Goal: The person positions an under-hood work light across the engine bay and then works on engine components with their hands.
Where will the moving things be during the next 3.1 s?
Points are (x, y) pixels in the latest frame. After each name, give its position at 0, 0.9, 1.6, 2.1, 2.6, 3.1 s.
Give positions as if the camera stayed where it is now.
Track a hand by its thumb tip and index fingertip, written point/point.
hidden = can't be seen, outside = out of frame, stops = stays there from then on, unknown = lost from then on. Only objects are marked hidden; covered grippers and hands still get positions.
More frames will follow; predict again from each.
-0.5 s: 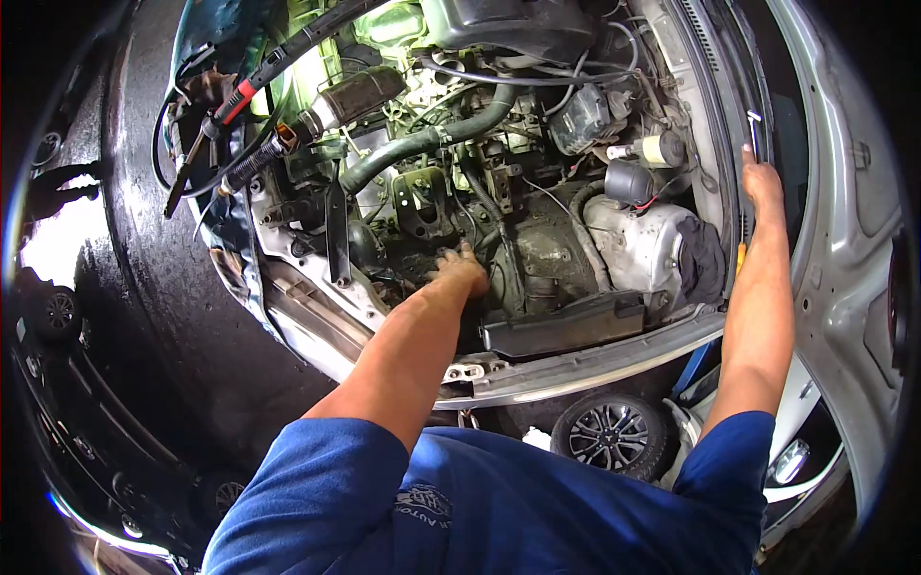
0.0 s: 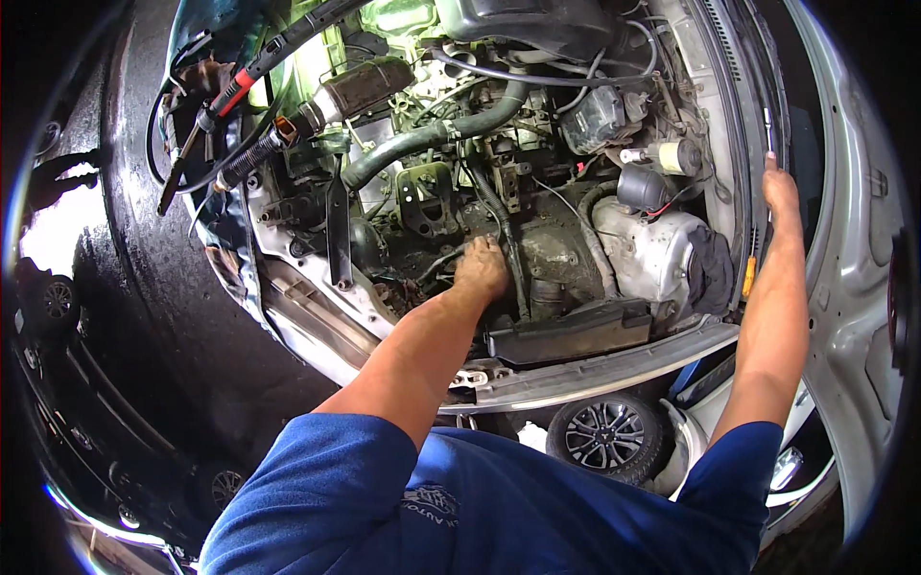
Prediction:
chrome ratchet wrench with socket: (770, 141) (808, 159) (502, 253) (497, 243) (491, 237) hidden
left hand: (497, 259)/(491, 240) (491, 276)/(480, 243) (476, 231)/(485, 230) (476, 230)/(485, 226) (476, 227)/(482, 226) (491, 226)/(499, 230)
right hand: (768, 146)/(774, 167) (793, 177)/(791, 177) (525, 266)/(523, 265) (514, 248)/(512, 246) (501, 237)/(505, 240) (499, 251)/(502, 239)

